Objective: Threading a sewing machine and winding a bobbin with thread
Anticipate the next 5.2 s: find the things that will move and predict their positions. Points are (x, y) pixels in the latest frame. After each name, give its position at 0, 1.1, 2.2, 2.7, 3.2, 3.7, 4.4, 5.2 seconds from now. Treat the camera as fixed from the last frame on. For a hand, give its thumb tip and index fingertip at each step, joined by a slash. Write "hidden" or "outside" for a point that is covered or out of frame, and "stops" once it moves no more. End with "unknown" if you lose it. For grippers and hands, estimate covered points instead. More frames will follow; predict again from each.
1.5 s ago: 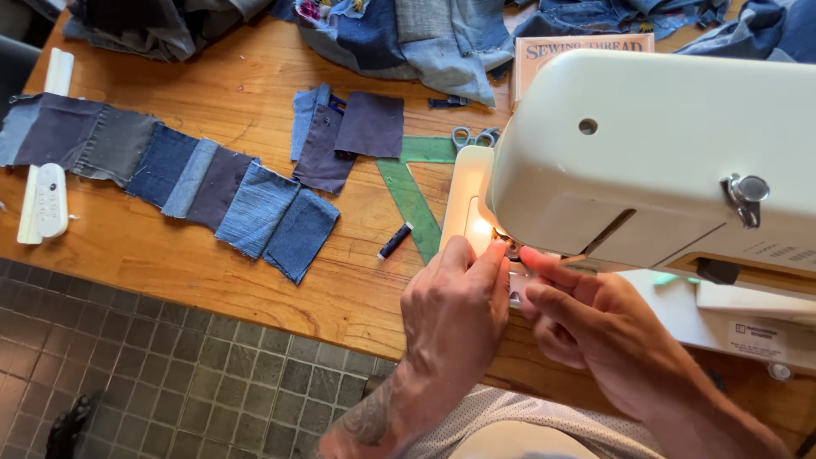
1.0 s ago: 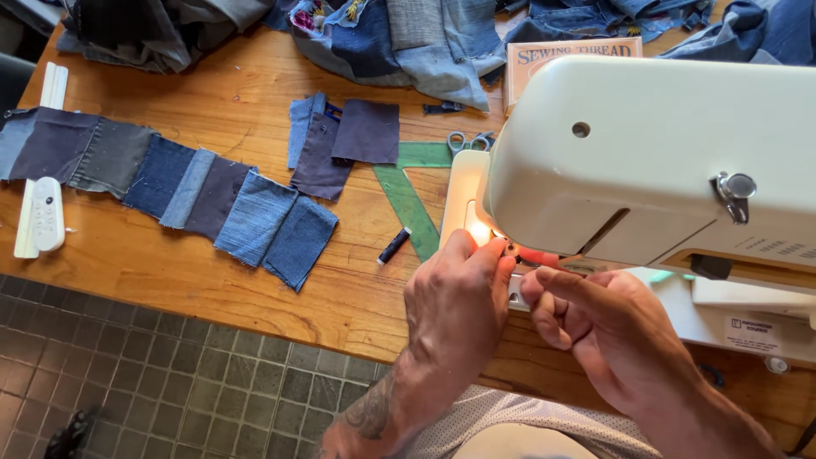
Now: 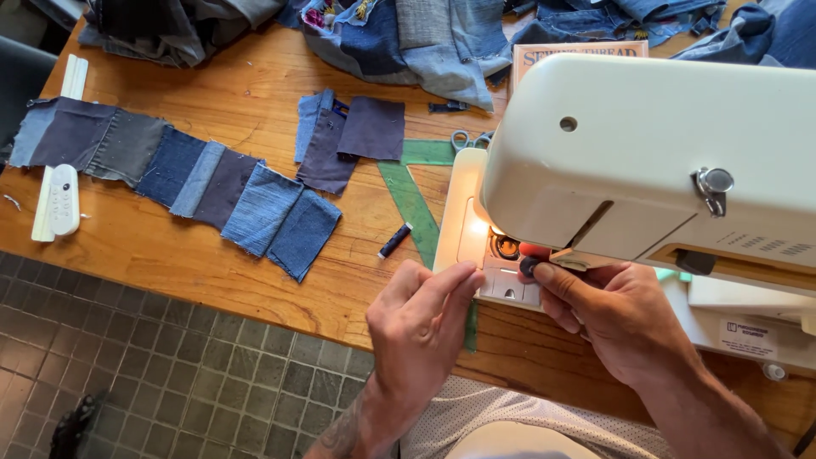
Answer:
small bobbin of dark thread: (529, 266) (507, 247) (509, 247) (503, 247) stops
left hand: (475, 277)/(470, 264) (469, 322)/(468, 323) (491, 257)/(495, 235) (497, 278)/(493, 256) (504, 288)/(499, 260) (506, 288)/(496, 256) (514, 296)/(500, 253) (465, 262)/(482, 253)
right hand: (540, 267)/(523, 254) (517, 246)/(533, 241) (542, 272)/(518, 250) (538, 278)/(511, 251) (537, 283)/(508, 249) (552, 285)/(511, 247) (587, 291)/(510, 242) (597, 312)/(550, 277)

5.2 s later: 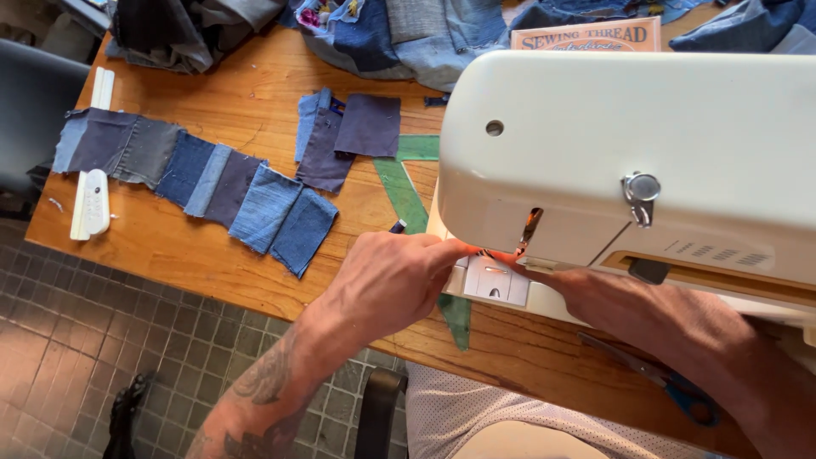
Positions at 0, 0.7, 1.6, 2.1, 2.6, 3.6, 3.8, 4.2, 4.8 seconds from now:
left hand: (451, 261)/(470, 252) (476, 293)/(479, 294) (458, 281)/(469, 283) (445, 268)/(472, 270) (446, 259)/(469, 257) (451, 191)/(436, 196) (453, 177)/(436, 187) (417, 127)/(413, 128) (337, 129)/(363, 97)
right hand: (594, 313)/(548, 275) (585, 279)/(497, 237) (577, 274)/(492, 245) (579, 275)/(499, 242) (582, 277)/(495, 238) (597, 278)/(495, 234) (601, 276)/(496, 237) (600, 271)/(496, 236) (593, 271)/(498, 238)

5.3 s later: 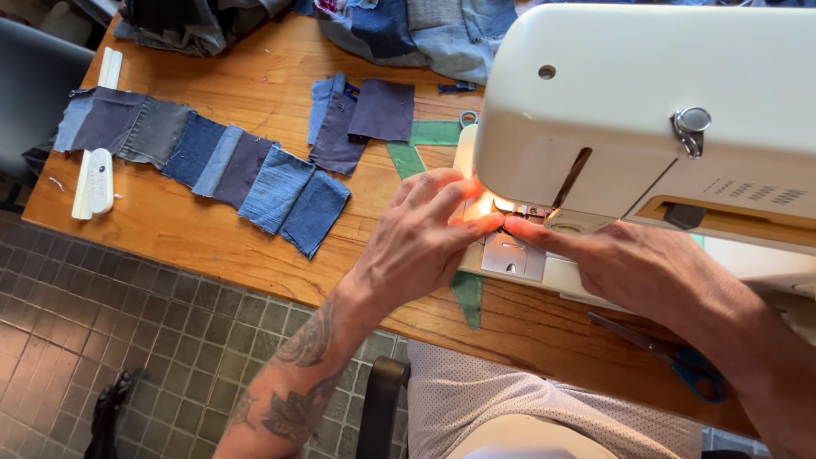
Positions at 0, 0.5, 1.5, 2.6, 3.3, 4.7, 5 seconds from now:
left hand: (482, 229)/(502, 217) (481, 229)/(497, 210) (450, 182)/(471, 180) (490, 157)/(480, 165) (445, 152)/(437, 158) (491, 285)/(496, 260) (485, 287)/(494, 261)
right hand: (614, 255)/(513, 212) (617, 254)/(514, 215) (614, 259)/(511, 215) (603, 254)/(520, 213) (597, 263)/(527, 216) (598, 307)/(533, 261) (570, 293)/(532, 264)

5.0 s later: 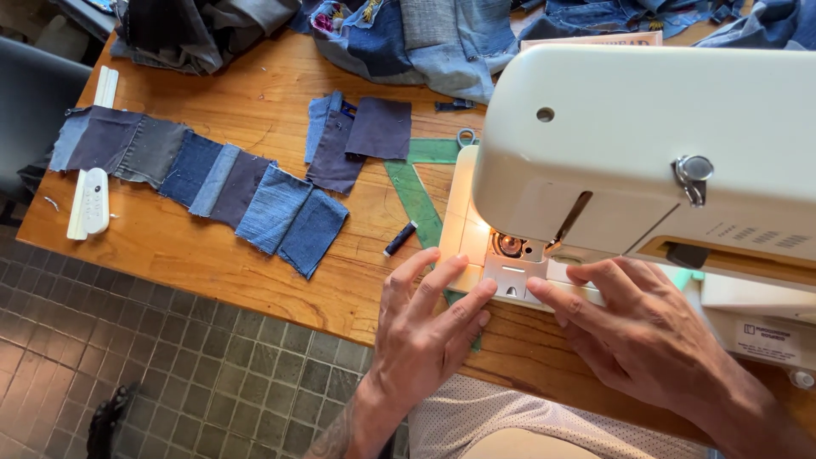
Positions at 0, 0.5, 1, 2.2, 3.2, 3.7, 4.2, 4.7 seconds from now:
metal bobbin cover slide plate: (513, 280) (512, 279) (515, 277) (514, 266) (519, 253) stops
slim spool of navy thread: (400, 238) (400, 238) (400, 238) (400, 238) (400, 238) (400, 238) (400, 238) (358, 245)
left hand: (483, 311)/(492, 284) (497, 298)/(496, 273) (499, 293)/(496, 265) (501, 293)/(497, 265) (490, 237)/(467, 186) (519, 219)/(517, 205) (370, 218)/(374, 212) (372, 250)/(362, 229)
right hand: (569, 315)/(530, 286) (546, 312)/(529, 281) (546, 311)/(531, 279) (545, 290)/(530, 272) unknown

